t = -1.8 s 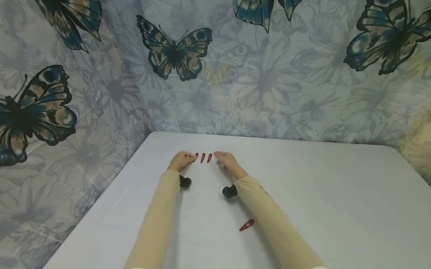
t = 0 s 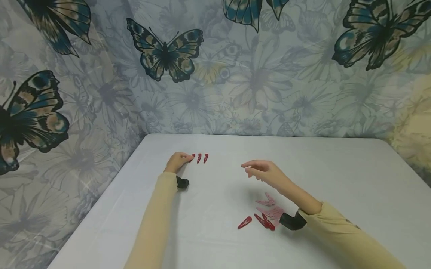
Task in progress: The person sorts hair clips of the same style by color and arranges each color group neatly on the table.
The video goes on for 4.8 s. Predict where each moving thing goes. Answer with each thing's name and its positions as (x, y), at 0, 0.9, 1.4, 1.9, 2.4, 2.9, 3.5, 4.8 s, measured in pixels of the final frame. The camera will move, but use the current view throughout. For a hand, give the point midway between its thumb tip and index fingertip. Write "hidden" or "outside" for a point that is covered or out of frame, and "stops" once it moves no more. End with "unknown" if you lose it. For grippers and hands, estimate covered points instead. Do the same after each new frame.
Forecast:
red snap hair clip: (245, 223) (245, 223) (245, 223) (244, 222) (245, 225) (244, 222) (245, 219) (252, 185)
right hand: (250, 169) (254, 213) (251, 219) (255, 222) (256, 223) (251, 221) (254, 217) (257, 183)

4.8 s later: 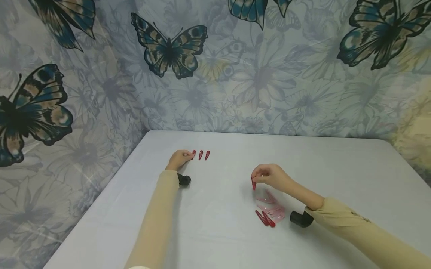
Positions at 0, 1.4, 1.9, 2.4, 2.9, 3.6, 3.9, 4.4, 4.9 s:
red snap hair clip: (254, 183) (229, 158) (219, 156) (220, 155) (216, 154) stops
right hand: (259, 181) (233, 156) (224, 153) (225, 152) (221, 152) stops

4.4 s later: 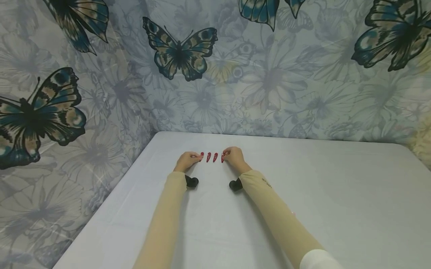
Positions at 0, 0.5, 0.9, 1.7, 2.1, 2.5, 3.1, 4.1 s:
right hand: (229, 155) (229, 155) (228, 155) (239, 150) (245, 155) (252, 164) (270, 186) (279, 223)

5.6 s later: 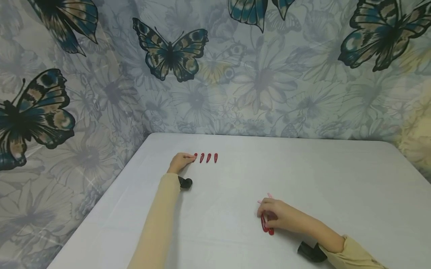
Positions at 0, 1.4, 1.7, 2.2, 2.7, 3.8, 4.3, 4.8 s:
red snap hair clip: (264, 223) (262, 227) (262, 225) (260, 215) (264, 213) (255, 178) (241, 165) (230, 159)
right hand: (265, 224) (268, 229) (267, 229) (267, 216) (267, 213) (259, 176) (246, 163) (237, 156)

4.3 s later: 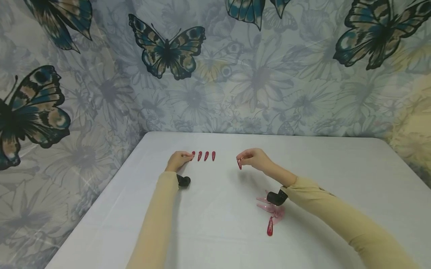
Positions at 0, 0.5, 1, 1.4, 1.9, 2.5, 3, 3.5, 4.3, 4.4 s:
red snap hair clip: (240, 163) (228, 157) (225, 154) stops
right hand: (244, 161) (234, 154) (231, 152) (229, 155) (228, 155) (228, 154) (228, 153) (228, 154) (228, 149) (227, 147)

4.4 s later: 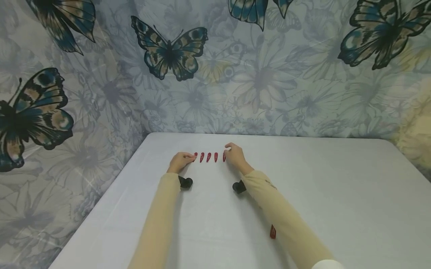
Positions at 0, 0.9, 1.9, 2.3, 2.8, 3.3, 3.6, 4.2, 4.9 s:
red snap hair clip: (273, 231) (273, 231) (273, 231) (273, 231) (273, 229) (271, 231) (272, 231) (270, 217) (271, 213)
right hand: (230, 148) (232, 155) (271, 210) (280, 231) (279, 234) (277, 234) (278, 232) (275, 219) (274, 217)

